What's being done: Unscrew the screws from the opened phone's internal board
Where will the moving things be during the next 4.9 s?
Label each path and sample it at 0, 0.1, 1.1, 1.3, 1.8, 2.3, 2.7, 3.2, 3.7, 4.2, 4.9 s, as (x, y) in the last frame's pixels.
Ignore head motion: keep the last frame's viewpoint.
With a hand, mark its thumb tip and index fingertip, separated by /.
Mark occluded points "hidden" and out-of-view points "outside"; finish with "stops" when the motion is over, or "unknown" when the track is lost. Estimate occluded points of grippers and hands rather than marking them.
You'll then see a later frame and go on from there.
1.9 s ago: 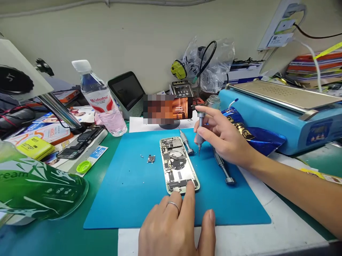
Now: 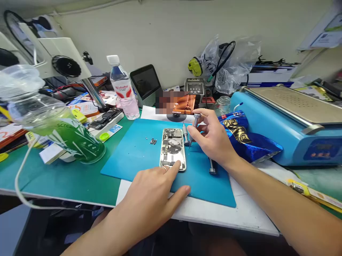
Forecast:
gray precision screwdriver: (194, 129) (195, 128) (196, 117) (183, 121) (189, 131) (185, 130) (186, 132) (189, 133) stops
left hand: (184, 183)/(180, 164) (184, 183)/(181, 164) (163, 155)/(168, 153) (160, 152)/(165, 151) (165, 155)/(171, 156) (166, 156)/(172, 154) (167, 156)/(172, 165) (165, 158)/(173, 165) (166, 158)/(171, 163) stops
right hand: (188, 126)/(191, 113) (189, 126)/(191, 112) (189, 114)/(199, 99) (180, 115)/(190, 103) (179, 137)/(188, 110) (179, 134)/(189, 111) (178, 140)/(182, 109) (176, 143)/(188, 112) (176, 140)/(193, 110) (178, 140)/(191, 107) (178, 142)/(190, 109)

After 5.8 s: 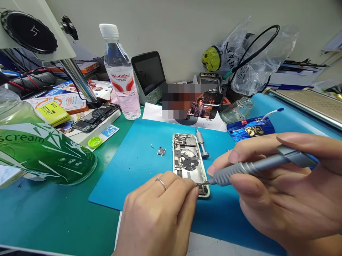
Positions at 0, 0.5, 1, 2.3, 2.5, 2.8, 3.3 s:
gray precision screwdriver: (255, 167) (255, 167) (254, 167) (257, 167) (256, 167) (254, 166) (244, 160)
right hand: (214, 170)/(292, 132) (212, 170)/(284, 132) (214, 184)/(294, 142) (214, 168)/(284, 124) (214, 167)/(277, 137) (214, 165)/(279, 134) (216, 160)/(257, 118)

